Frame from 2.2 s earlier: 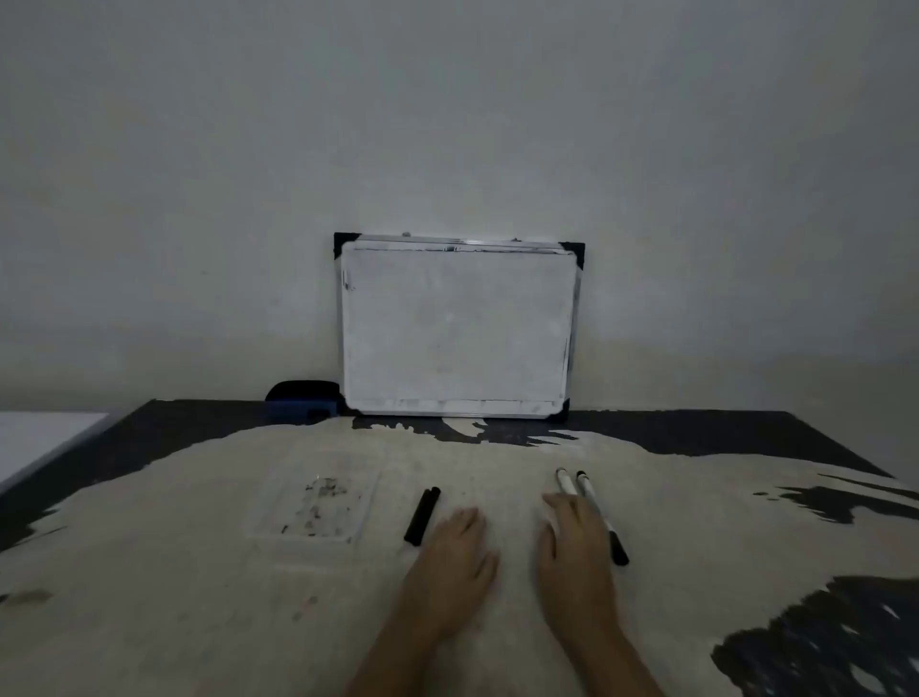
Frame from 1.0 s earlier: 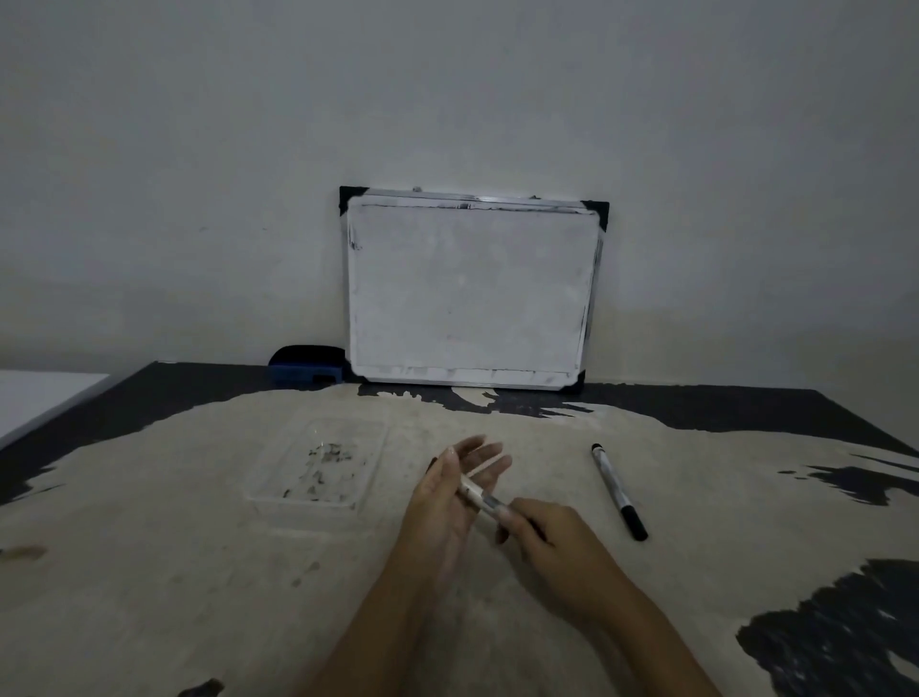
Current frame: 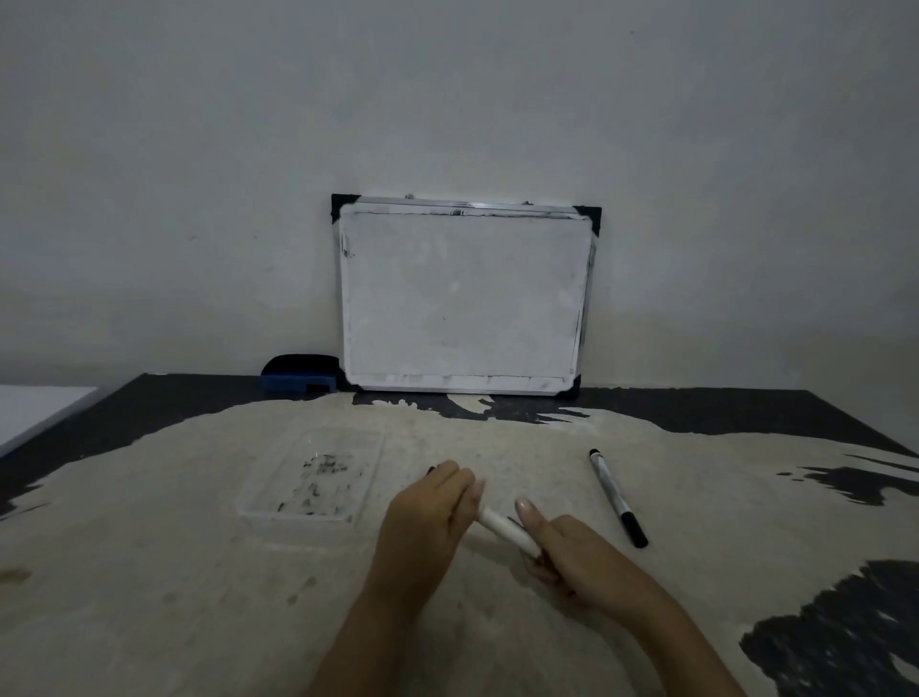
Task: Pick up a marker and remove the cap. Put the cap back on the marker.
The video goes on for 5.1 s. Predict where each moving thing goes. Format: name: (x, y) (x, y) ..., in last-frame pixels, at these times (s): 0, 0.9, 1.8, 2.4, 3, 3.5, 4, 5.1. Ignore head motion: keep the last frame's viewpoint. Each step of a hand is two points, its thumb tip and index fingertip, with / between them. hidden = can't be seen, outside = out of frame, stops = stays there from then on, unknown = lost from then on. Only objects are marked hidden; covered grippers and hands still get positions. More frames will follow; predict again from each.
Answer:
white marker with black cap: (526, 542) (531, 530) (546, 517) (536, 502) (532, 459) (557, 482) (564, 481) (610, 458)
left hand: (478, 476)/(473, 503) (488, 474)/(482, 513) (492, 508)/(481, 496) (501, 509)/(488, 485) (489, 478)/(494, 474) (476, 484)/(482, 469) (486, 491)/(493, 480) (499, 476)/(509, 466)
right hand: (510, 494)/(544, 569) (527, 525)/(530, 466) (549, 485)/(542, 523) (537, 507)/(535, 509) (558, 463)/(610, 432) (539, 480)/(537, 486) (548, 476)/(546, 488) (588, 452)/(584, 460)

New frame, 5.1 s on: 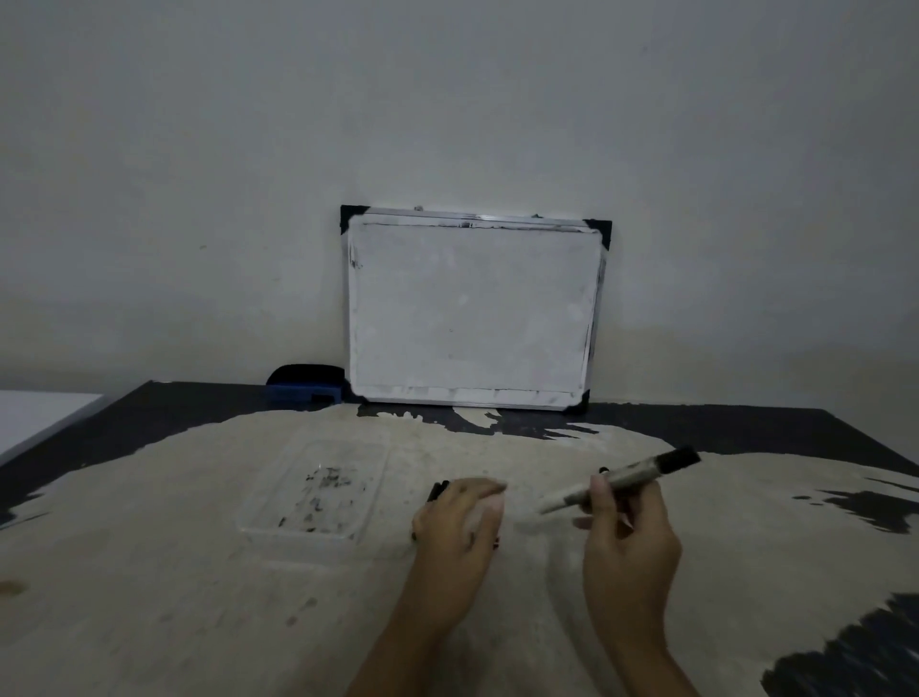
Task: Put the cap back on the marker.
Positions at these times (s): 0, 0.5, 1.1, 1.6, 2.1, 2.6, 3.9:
white marker with black cap: (620, 480) (599, 484) (608, 489) (602, 489) (606, 484) (602, 491) (515, 508)
thick black ink cartridge: hidden hidden hidden hidden hidden (512, 531) (401, 487)
left hand: (505, 496)/(515, 485) (488, 494)/(522, 497) (527, 522)/(530, 521) (518, 520)/(527, 521) (507, 513)/(514, 517) (496, 511)/(508, 506) (408, 486)/(424, 472)
right hand: (597, 473)/(593, 481) (582, 477)/(578, 482) (600, 478)/(589, 493) (592, 480)/(581, 494) (585, 480)/(583, 490) (590, 478)/(586, 491) (528, 518)/(522, 507)

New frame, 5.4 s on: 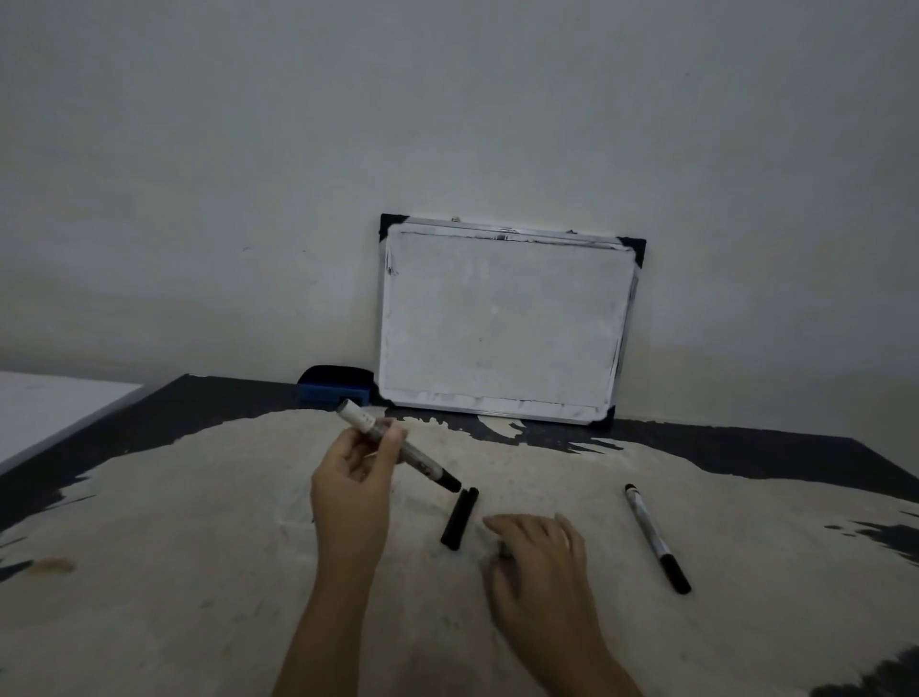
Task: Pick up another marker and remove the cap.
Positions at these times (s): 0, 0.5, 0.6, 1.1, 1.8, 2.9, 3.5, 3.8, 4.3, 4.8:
white marker with black cap: (399, 446) (410, 462) (416, 465) (435, 474) (428, 471) (447, 480) (465, 486) (462, 490) stops
black ink cartridge: (464, 520) (464, 520) (464, 520) (479, 520) (477, 535) (560, 413) (568, 446) (569, 457) (539, 479) hidden
left hand: (396, 425)/(393, 415) (413, 439)/(412, 436) (420, 444)/(419, 439) (447, 458)/(441, 448) (441, 454)/(434, 442) (481, 468)/(471, 442) (503, 481)/(498, 450) (497, 482)/(499, 454) (504, 496)/(502, 469) (508, 492)/(495, 461)
right hand: (484, 556)/(473, 519) (451, 563)/(465, 554) (450, 570)/(470, 558) (453, 555)/(464, 536) (476, 523)/(460, 509) (568, 409)/(564, 409) (568, 439)/(561, 436) (561, 450)/(571, 432) (535, 469)/(527, 441) (531, 535)/(568, 556)

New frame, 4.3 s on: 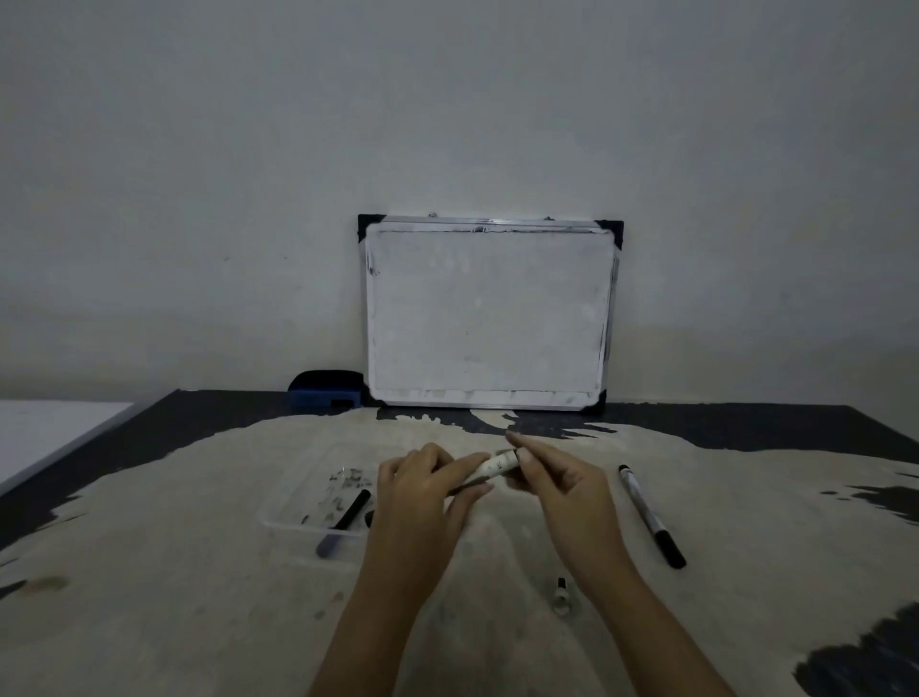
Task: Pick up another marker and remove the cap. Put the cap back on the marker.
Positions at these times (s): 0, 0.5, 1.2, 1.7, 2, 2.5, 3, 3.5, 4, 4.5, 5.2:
white marker with black cap: (451, 486) (450, 486) (457, 488) (457, 493) (475, 495) (482, 504) (457, 481) (599, 502) (601, 515) stops
gray marker with black cap: (650, 516) (650, 516) (650, 516) (650, 516) (650, 516) (650, 516) (650, 516) (650, 516) (650, 516) (633, 485) (503, 514)
small white end cap: (561, 596) (561, 596) (532, 462) (530, 468) (526, 453) (529, 459) (420, 399) (581, 449) (585, 465) stops
small black end cap: (623, 469) (623, 469) (623, 469) (623, 469) (623, 469) (623, 469) (623, 469) (623, 469) (623, 469) (596, 442) (462, 463)
left hand: (490, 481)/(488, 455) (493, 476)/(481, 448) (497, 483)/(495, 454) (490, 493)/(493, 460) (505, 481)/(507, 459) (516, 486)/(521, 474) (444, 438)/(470, 439) (500, 521)/(447, 474) (494, 526)/(448, 483) (488, 517)/(443, 474) (455, 454)/(488, 444)
right hand: (520, 452)/(509, 425) (521, 519)/(559, 538) (543, 467)/(525, 454) (529, 473)/(519, 454) (510, 465)/(521, 450) (511, 473)/(524, 453) (469, 486)/(463, 484) (596, 503)/(608, 507) (617, 482)/(633, 491) (642, 487)/(646, 491) (499, 488)/(491, 543)

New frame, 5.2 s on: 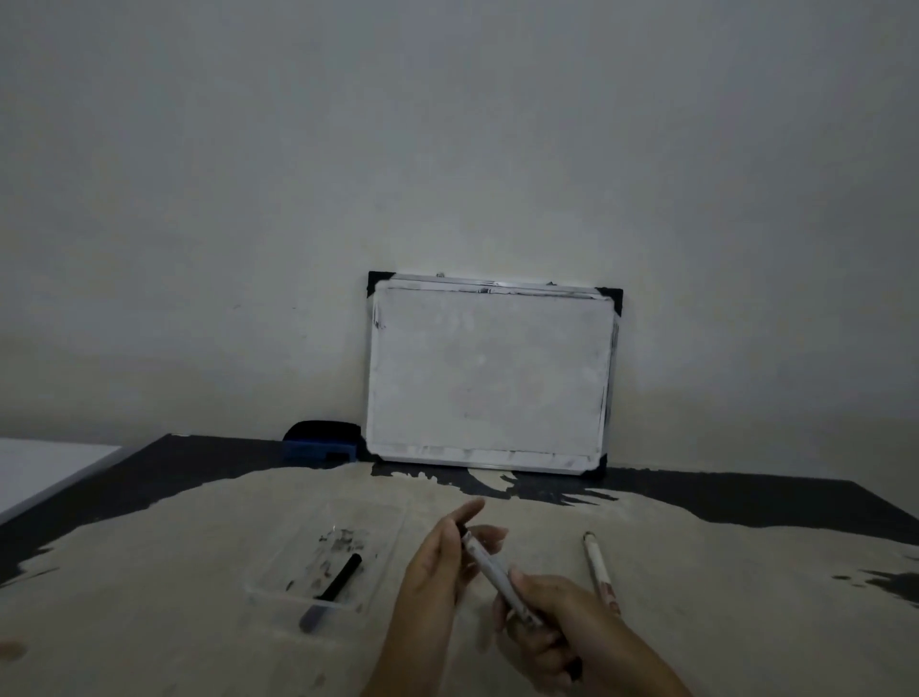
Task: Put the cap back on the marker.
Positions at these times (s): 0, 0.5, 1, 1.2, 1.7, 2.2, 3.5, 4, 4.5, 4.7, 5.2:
gray marker with black cap: (514, 601) (503, 576) (527, 570) (526, 567) (531, 563) (542, 563) (561, 577) (540, 582) (542, 577) (508, 604) (491, 582)
small black end cap: (462, 530) (439, 516) (413, 499) (408, 505) (458, 553) (475, 628) outside stops
thin black ink cartridge: hidden hidden hidden hidden hidden hidden (486, 560) (460, 572) (355, 524) (340, 563) hidden
left hand: (455, 521)/(490, 511) (445, 518)/(468, 524) (412, 495)/(415, 485) (409, 500)/(413, 488) (460, 540)/(469, 541) (486, 615)/(488, 600) (495, 577)/(485, 556) (477, 573)/(474, 569) (351, 518)/(348, 517) (329, 548)/(333, 544) (441, 513)/(429, 494)
right hand: (499, 559)/(490, 623) (489, 565)/(497, 584) (521, 574)/(531, 562) (517, 580)/(528, 563) (520, 574)/(531, 551) (522, 573)/(534, 549) (559, 582)/(547, 559) (539, 587)/(526, 562) (538, 573)/(532, 546) (493, 615)/(490, 585) (484, 587)/(489, 562)

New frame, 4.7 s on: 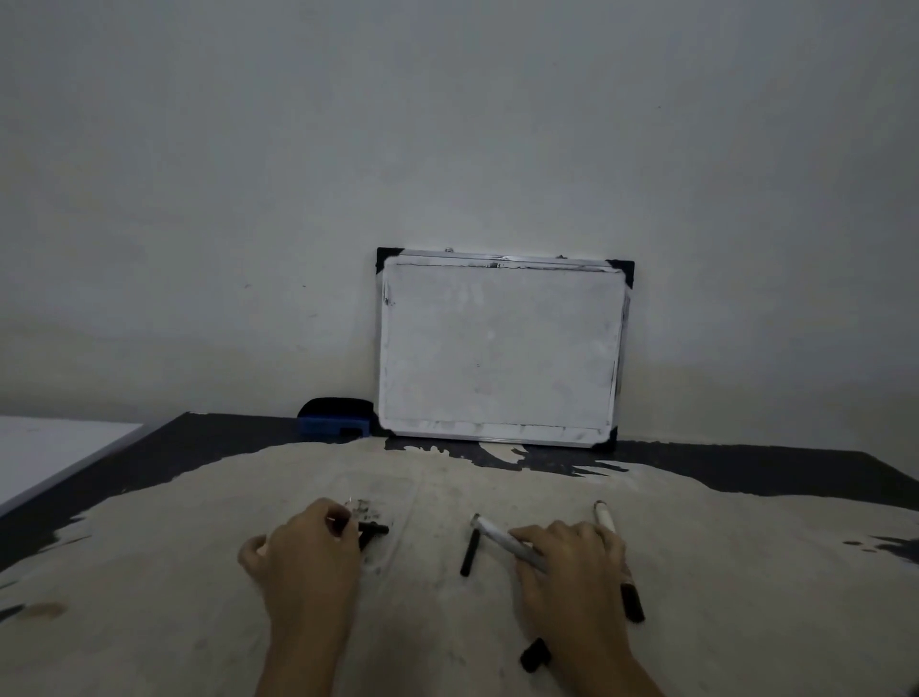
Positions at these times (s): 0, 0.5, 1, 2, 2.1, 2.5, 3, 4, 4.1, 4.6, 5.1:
gray marker with black cap: (526, 553) (510, 530) (419, 479) (448, 489) (448, 491) (435, 506) (464, 512) (480, 526) (481, 527) (482, 532) (487, 537)
small black end cap: (534, 655) (534, 655) (534, 655) (534, 655) (534, 655) (534, 655) (534, 655) (553, 507) (549, 509) (538, 501) (540, 501)
black ink cartridge: (471, 548) (471, 548) (471, 548) (531, 470) (533, 475) (543, 490) hidden hidden hidden hidden hidden
thin black ink cartridge: (359, 527) hidden hidden hidden hidden hidden hidden (382, 567) stops
left hand: (348, 515)/(350, 511) (455, 480)/(444, 463) (417, 464)/(409, 450) (483, 481)/(483, 450) (480, 483)/(483, 453) (481, 504)/(491, 480) (498, 491)/(499, 461) (521, 515)/(526, 487) (522, 517)/(530, 490) (524, 518)/(515, 507) (531, 520)/(517, 507)
right hand: (506, 578)/(504, 550) (497, 551)/(502, 528) (476, 550)/(463, 519) (556, 480)/(531, 473) (558, 481)/(534, 477) (563, 481)/(543, 469) (526, 491)/(512, 472) (557, 491)/(551, 485) (548, 493)/(547, 489) (518, 506)/(527, 485) (523, 503)/(528, 476)

